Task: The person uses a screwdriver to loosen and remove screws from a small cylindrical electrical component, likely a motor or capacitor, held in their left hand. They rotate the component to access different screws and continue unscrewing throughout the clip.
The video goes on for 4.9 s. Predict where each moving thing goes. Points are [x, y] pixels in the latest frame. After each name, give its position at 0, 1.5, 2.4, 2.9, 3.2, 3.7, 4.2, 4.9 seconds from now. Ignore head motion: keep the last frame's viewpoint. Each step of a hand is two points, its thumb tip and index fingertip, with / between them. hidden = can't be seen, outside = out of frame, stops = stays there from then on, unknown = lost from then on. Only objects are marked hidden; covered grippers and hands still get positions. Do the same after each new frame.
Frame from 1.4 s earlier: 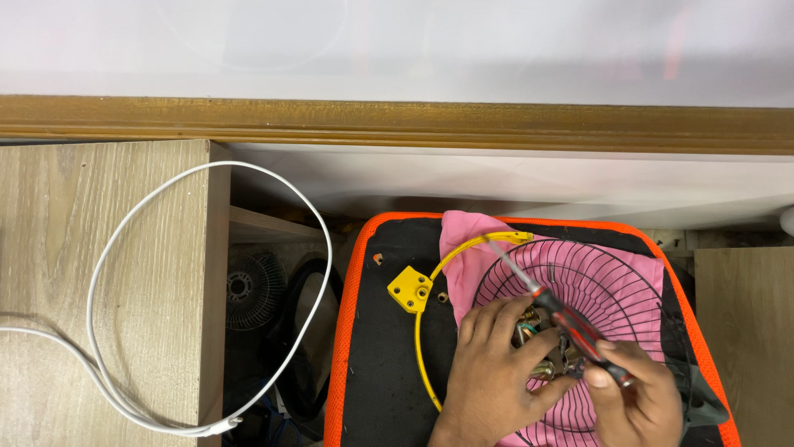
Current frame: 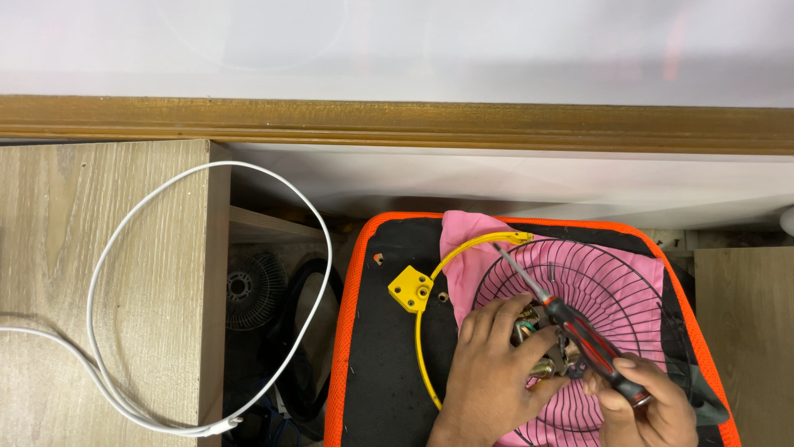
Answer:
red and black screwdriver: [571, 323] [565, 307] [582, 313] [563, 325] [563, 326] [560, 325] [585, 303] [580, 307]
left hand: [564, 386]/[557, 331] [565, 389]/[559, 335] [562, 392]/[561, 342] [560, 392]/[565, 349] stops
right hand: [609, 391]/[624, 364] [652, 355]/[631, 341] [644, 358]/[626, 323] [634, 357]/[610, 328] [634, 358]/[612, 330] [628, 357]/[608, 329] [647, 358]/[631, 326] [643, 358]/[627, 326]

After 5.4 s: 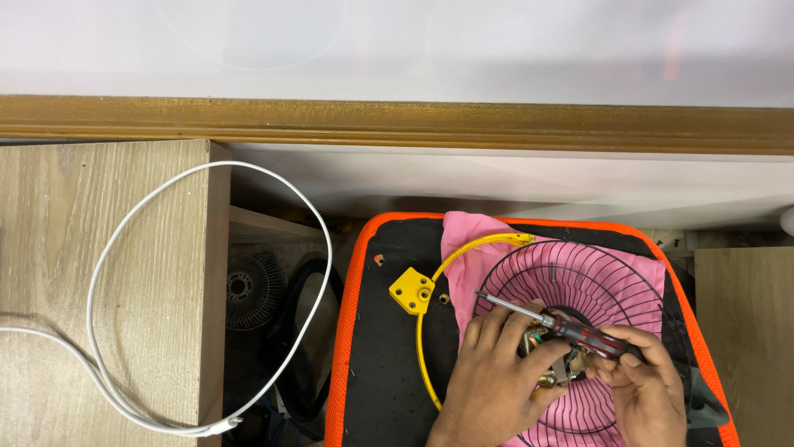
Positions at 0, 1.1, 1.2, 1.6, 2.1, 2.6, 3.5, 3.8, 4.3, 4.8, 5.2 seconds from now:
red and black screwdriver: [561, 327] [563, 331] [563, 330] [561, 330] [589, 302] [561, 323] [595, 310] [564, 328] [564, 328] [567, 302] [586, 305]
left hand: [561, 396]/[565, 344] [561, 397]/[565, 349] [560, 396]/[567, 347] [560, 398]/[565, 349] [562, 398]/[563, 347] [561, 396]/[562, 346] [564, 392]/[549, 328] [563, 392]/[551, 319] [566, 393]/[552, 314] [566, 390]/[579, 340] [568, 393]/[580, 353]
right hand: [629, 359]/[609, 332] [635, 360]/[613, 335] [634, 360]/[614, 335] [636, 363]/[614, 336] [656, 362]/[638, 331] [630, 357]/[608, 331] [660, 363]/[639, 335] [635, 357]/[613, 333] [635, 350]/[604, 332] [604, 351]/[600, 325] [631, 356]/[631, 331]

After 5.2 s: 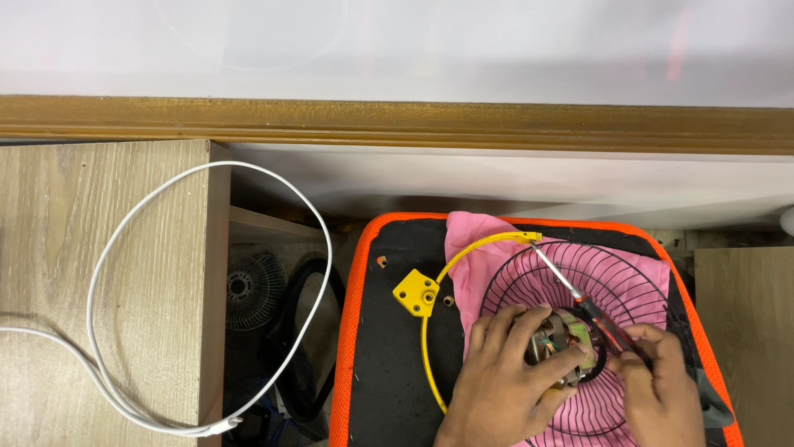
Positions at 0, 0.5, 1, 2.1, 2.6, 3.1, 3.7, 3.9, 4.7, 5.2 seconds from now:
red and black screwdriver: [587, 305] [585, 325] [553, 360] stops
small metal fan motor: [561, 346] [558, 347] [558, 350] [529, 360] [520, 353] [520, 352] stops
left hand: [569, 394]/[581, 353] [571, 395]/[575, 348] [568, 399]/[577, 357] [512, 398]/[532, 359] [495, 392]/[519, 352] [498, 393]/[519, 351] [501, 385]/[522, 345] stops
right hand: [632, 356]/[632, 332] [595, 378]/[612, 346] [587, 382]/[608, 319] [601, 404]/[605, 334] [563, 296]/[556, 277] [555, 280]/[555, 270] [558, 283]/[558, 283] [556, 276]/[563, 279] [551, 274]/[563, 271] [556, 277]/[556, 274]

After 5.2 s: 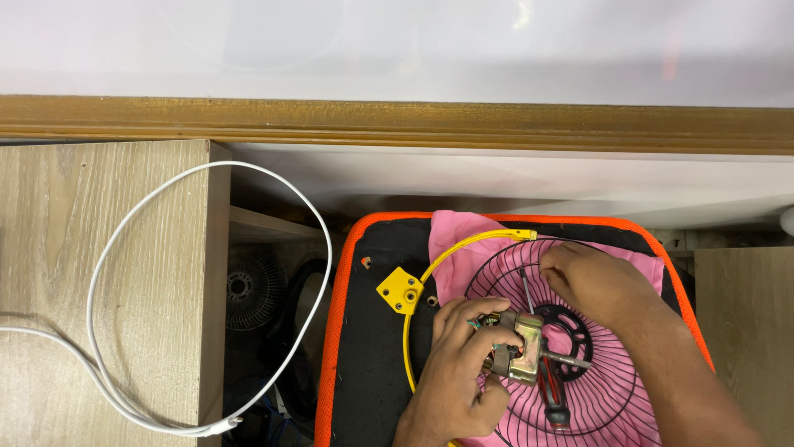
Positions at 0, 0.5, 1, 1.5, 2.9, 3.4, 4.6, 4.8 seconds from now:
long metal screw: hidden hidden hidden hidden [580, 365] [554, 400] [520, 357] [518, 356]
left hand: [493, 384]/[512, 344] [495, 384]/[514, 347] [492, 391]/[512, 350] [491, 388]/[511, 346] [502, 390]/[519, 335] [536, 407]/[543, 375] [523, 358]/[523, 346] [521, 357]/[518, 346]
right hand: [551, 277]/[552, 274] [552, 282]/[543, 271] [556, 278]/[558, 276] [545, 277]/[557, 271] [593, 382]/[596, 377] [557, 421]/[568, 410] [560, 357]/[554, 342] [560, 360]/[554, 348]

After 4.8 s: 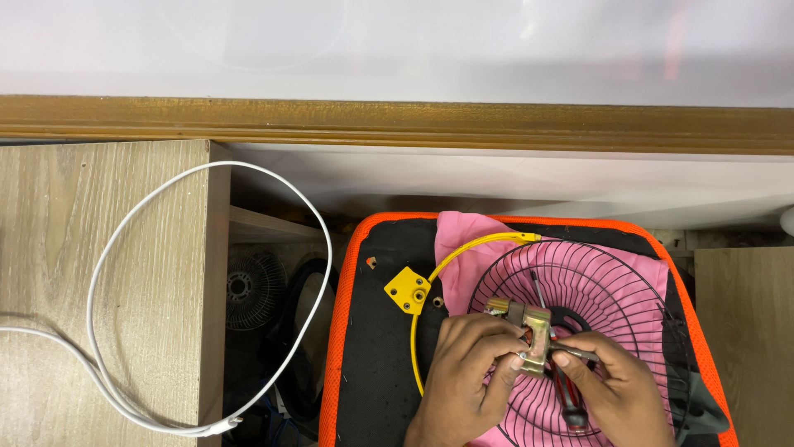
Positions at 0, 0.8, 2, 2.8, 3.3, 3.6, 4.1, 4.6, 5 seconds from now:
red and black screwdriver: [556, 366] [556, 366] [556, 366] [556, 366] [556, 366] [609, 324] [613, 326] [613, 326] [623, 346]
small metal fan motor: [522, 335] [552, 352] [553, 367] stops
left hand: [522, 357]/[519, 345] [527, 362]/[518, 351] [540, 380]/[550, 360] [536, 386]/[541, 373] [541, 387]/[547, 383] [544, 401]/[549, 387] [543, 396]/[538, 381] stops
right hand: [561, 360]/[556, 348] [578, 363]/[573, 345] [560, 399]/[554, 359] [564, 396]/[553, 360] [568, 391]/[555, 355] [568, 391]/[559, 353] [602, 347]/[603, 321] [604, 350]/[601, 317] [651, 390]/[627, 329]

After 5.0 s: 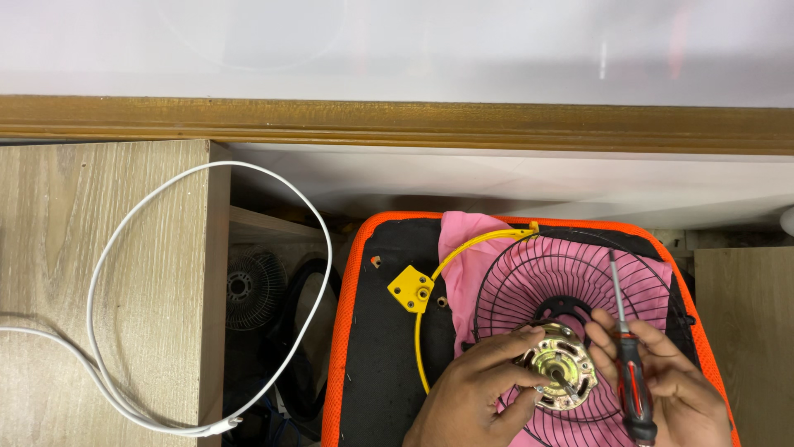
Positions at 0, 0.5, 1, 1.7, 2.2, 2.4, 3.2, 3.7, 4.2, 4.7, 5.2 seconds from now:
red and black screwdriver: [627, 348] [642, 369] [695, 393] [630, 422] [641, 407] [653, 412] [688, 405] [692, 409] [696, 419] stops
small metal fan motor: [555, 368] [551, 367] [555, 367] [552, 359] [556, 358] [561, 359] [569, 359] [570, 359] [569, 359] [574, 361] [574, 363]
left hand: [541, 397]/[543, 386] [537, 395]/[541, 384] [540, 395]/[540, 386] [533, 384]/[535, 375] [537, 379]/[538, 377] [539, 383]/[543, 370] [578, 409]/[558, 378] [582, 407]/[555, 380] [574, 396]/[563, 370] [585, 394]/[568, 378] [602, 420]/[555, 400]
right hand: [652, 391]/[628, 330] [623, 376]/[631, 352] [708, 415]/[662, 382] [617, 422]/[597, 381] [600, 410]/[576, 368] [614, 412]/[593, 368] [660, 412]/[626, 385] [665, 412]/[631, 387] [674, 421]/[639, 394] [668, 439]/[643, 406] [672, 414]/[636, 392]

